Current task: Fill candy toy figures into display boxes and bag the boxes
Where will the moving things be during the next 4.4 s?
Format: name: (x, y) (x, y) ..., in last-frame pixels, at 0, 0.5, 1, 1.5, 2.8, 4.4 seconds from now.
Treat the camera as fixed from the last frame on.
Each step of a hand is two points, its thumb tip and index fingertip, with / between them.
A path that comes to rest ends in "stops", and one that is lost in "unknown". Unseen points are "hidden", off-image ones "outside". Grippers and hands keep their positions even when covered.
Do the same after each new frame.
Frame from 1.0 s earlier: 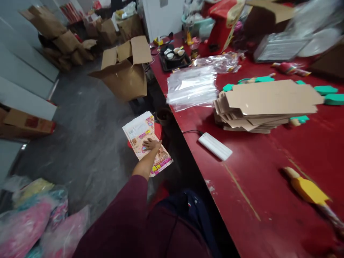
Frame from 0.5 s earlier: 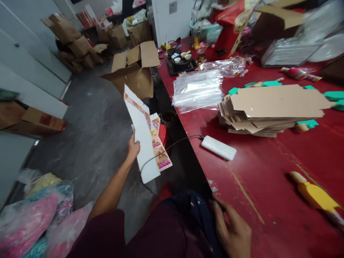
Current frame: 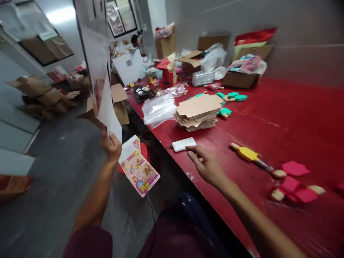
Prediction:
printed cardboard display box: (99, 79) (207, 166) (243, 196) (333, 230) hidden (239, 123)
left hand: (112, 133)/(106, 125) (169, 164)/(172, 156) (200, 160)/(197, 159) (193, 162)/(198, 157) (238, 198)/(223, 192) (277, 219)/(299, 204)
right hand: (191, 148)/(187, 146) (262, 134)/(266, 124) (289, 177)/(289, 167) (274, 203)/(269, 218) outside (265, 211)/(262, 199)

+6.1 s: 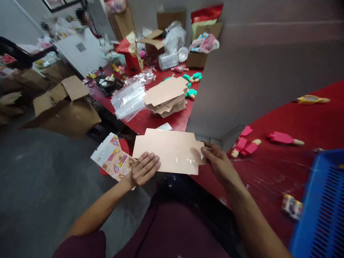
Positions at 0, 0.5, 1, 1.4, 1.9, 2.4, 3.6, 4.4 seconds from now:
brown cardboard insert: (169, 151) (206, 166) (221, 189) (218, 199) (219, 159) (206, 159) (218, 139) (230, 138)
left hand: (152, 170)/(159, 168) (179, 149)/(174, 148) (205, 181)/(201, 159) (211, 198)/(202, 186) (198, 147)/(201, 147) (193, 152)/(196, 151) (195, 139)/(198, 130) (201, 137)/(204, 128)
right hand: (204, 147)/(200, 144) (230, 170)/(234, 170) (226, 188)/(219, 180) (225, 194)/(221, 193) (235, 176)/(227, 166) (215, 183)/(221, 171) (232, 143)/(225, 137) (248, 142)/(246, 135)

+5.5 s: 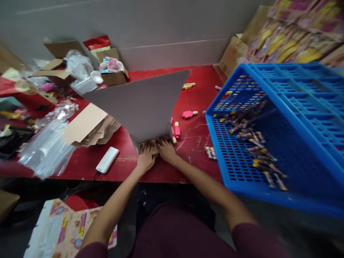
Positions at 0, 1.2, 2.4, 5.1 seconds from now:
brown cardboard insert: (155, 145) (147, 154) stops
pink popsicle-shaped toy: hidden (168, 165) (151, 166) (130, 151)
left hand: (156, 153)/(154, 143) (170, 159)/(166, 157) (150, 158)/(146, 160) (158, 169)/(153, 160)

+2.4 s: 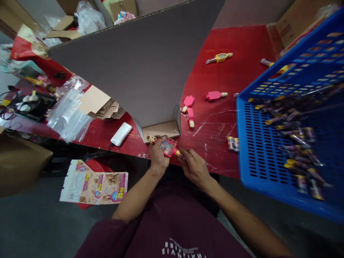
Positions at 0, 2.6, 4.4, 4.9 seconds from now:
pink popsicle-shaped toy: (167, 147) (144, 128) (140, 125) (140, 125)
left hand: (166, 138)/(161, 139) (169, 150)/(165, 140) unknown
right hand: (180, 158)/(176, 151) (144, 132)/(146, 129) unknown

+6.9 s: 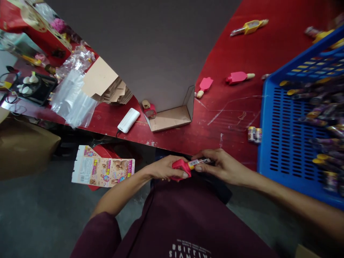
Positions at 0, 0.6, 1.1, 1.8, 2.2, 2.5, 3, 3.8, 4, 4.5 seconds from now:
candy tube with yellow cap: (198, 163) (203, 164) (200, 164) (194, 166) (195, 169) (192, 162) (191, 164) (191, 167) (193, 173) hidden
left hand: (191, 177)/(190, 170) (189, 174)/(195, 166) (187, 171)/(193, 159) (182, 171)/(187, 159) (188, 175)/(188, 166) (183, 169)/(186, 157) (183, 170)/(184, 161) (186, 174)/(184, 166) (189, 180)/(185, 173) (178, 169)/(180, 154)
right hand: (194, 166)/(192, 164) (197, 166)/(197, 166) (202, 168)/(198, 166) (194, 159)/(194, 172) (195, 173)/(192, 169) (191, 159)/(193, 168) (191, 161)/(194, 175) (192, 171)/(188, 164) (194, 178)/(189, 172) (181, 169)/(178, 151)

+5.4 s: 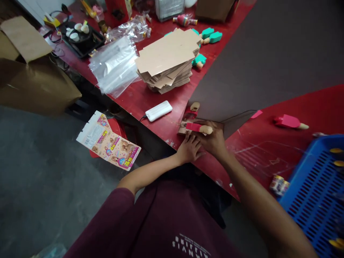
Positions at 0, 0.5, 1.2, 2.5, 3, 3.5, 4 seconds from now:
pink popsicle-shaped toy: (196, 128) (187, 118) (186, 115) stops
pink popsicle-shaped toy: (256, 114) (256, 114) (267, 111) (291, 134) (250, 145) (222, 164) (219, 187)
candy tube with yellow cap: hidden hidden hidden hidden (256, 160) (254, 180) (250, 203)
left hand: (204, 154)/(201, 142) (200, 152)/(205, 140) (214, 151)/(220, 138) (233, 150)/(235, 147) (250, 148)/(241, 141) (239, 176)/(236, 168) (236, 207)/(231, 196)
right hand: (193, 129)/(193, 124) (188, 121)/(188, 118) (265, 115)/(279, 114) (297, 135)/(303, 139) (251, 152)/(251, 155) (253, 184)/(248, 172) (249, 207)/(244, 198)

